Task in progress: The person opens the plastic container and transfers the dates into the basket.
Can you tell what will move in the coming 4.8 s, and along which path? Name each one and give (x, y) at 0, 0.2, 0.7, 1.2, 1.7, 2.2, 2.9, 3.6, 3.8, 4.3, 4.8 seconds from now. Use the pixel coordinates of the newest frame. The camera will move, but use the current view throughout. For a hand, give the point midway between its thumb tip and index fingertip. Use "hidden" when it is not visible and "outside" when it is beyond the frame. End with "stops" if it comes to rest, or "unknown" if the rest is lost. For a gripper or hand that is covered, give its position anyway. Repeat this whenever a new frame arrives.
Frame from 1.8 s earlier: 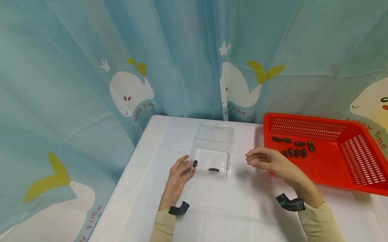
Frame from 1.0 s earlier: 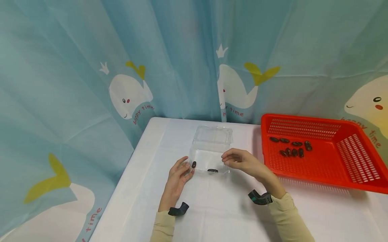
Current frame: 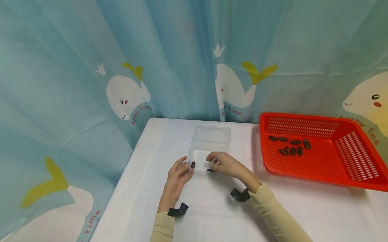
dark brown date: (210, 170) (210, 170) (210, 170) (212, 172) (213, 174) (215, 174) (214, 163) (226, 145) (232, 141) (254, 134) (270, 134)
right hand: (209, 164) (208, 166) (206, 169) (207, 172) (209, 174) (211, 175) (212, 161) (225, 141) (232, 137) (254, 130) (271, 130)

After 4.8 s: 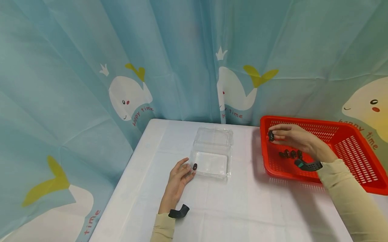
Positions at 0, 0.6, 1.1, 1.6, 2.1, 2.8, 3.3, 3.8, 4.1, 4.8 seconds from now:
dark brown date: (271, 136) (274, 144) (274, 149) stops
right hand: (271, 132) (273, 141) (274, 146) (275, 146) (274, 143) (258, 136) (234, 145) (220, 153) (212, 156) (202, 163)

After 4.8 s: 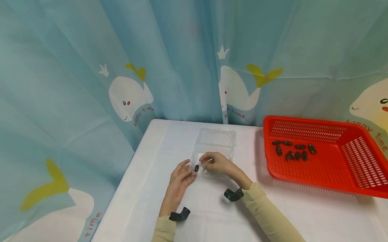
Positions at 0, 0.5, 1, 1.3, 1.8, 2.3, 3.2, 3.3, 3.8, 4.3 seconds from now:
dark brown date: (196, 168) (196, 168) (196, 169) (196, 169) (196, 169) (196, 168) (216, 150) (222, 146) (246, 140) (280, 136)
right hand: (203, 165) (198, 168) (197, 170) (198, 171) (197, 171) (196, 170) (216, 149) (223, 146) (248, 138) (282, 135)

